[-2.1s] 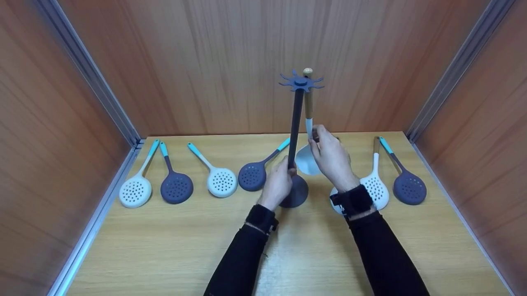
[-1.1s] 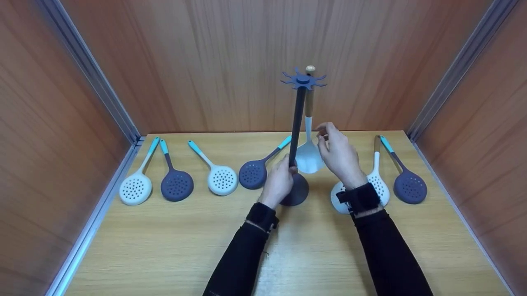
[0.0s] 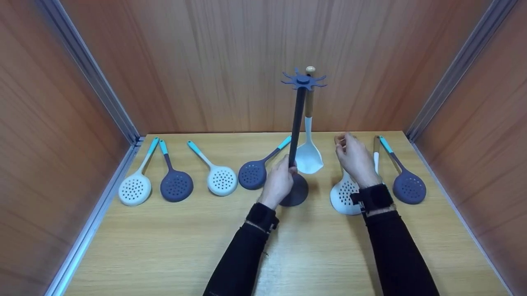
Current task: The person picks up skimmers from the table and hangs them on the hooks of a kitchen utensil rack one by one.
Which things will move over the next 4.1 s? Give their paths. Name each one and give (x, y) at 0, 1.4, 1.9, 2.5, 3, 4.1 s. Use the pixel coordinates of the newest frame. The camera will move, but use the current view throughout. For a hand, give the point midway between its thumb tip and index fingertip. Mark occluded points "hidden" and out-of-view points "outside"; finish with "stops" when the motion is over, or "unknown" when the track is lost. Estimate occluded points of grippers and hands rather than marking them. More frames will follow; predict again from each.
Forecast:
white skimmer with wooden handle: (345, 174) (345, 172) (345, 172) (344, 172) (345, 168) (343, 161)
right hand: (334, 142) (341, 166) (340, 171) (339, 171) (339, 168) (339, 159)

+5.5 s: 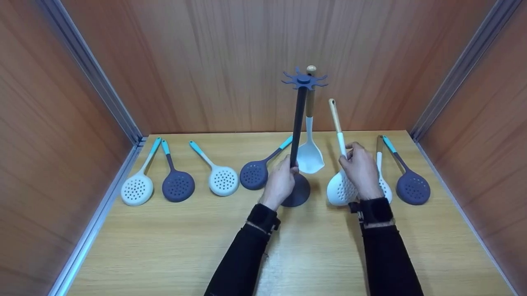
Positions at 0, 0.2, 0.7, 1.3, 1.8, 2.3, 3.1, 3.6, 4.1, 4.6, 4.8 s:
white skimmer with wooden handle: (343, 153) (345, 150) (347, 147) (348, 144) (349, 141) (351, 136) (352, 133) stops
right hand: (341, 152) (342, 149) (344, 148) (345, 146) (346, 144) (348, 140) (350, 137) stops

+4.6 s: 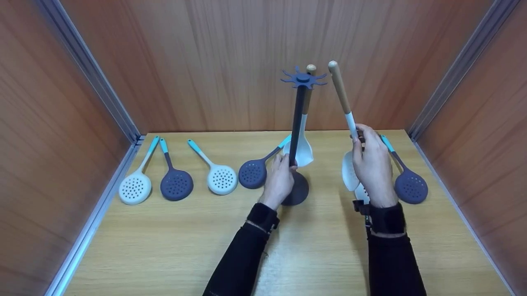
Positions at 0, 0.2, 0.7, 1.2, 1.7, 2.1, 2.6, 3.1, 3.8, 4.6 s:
white skimmer with wooden handle: (352, 128) (352, 129) (351, 130) (347, 130) (344, 131) (341, 133) (336, 133) (330, 134) stops
right hand: (350, 133) (350, 133) (349, 133) (346, 134) (341, 136) (338, 137) (334, 138) (327, 139) stops

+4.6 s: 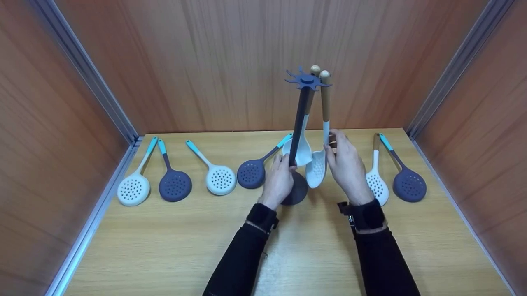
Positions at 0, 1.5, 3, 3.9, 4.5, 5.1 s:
right hand: (323, 138) (346, 140) (354, 148) (357, 158) (360, 164) (366, 168)

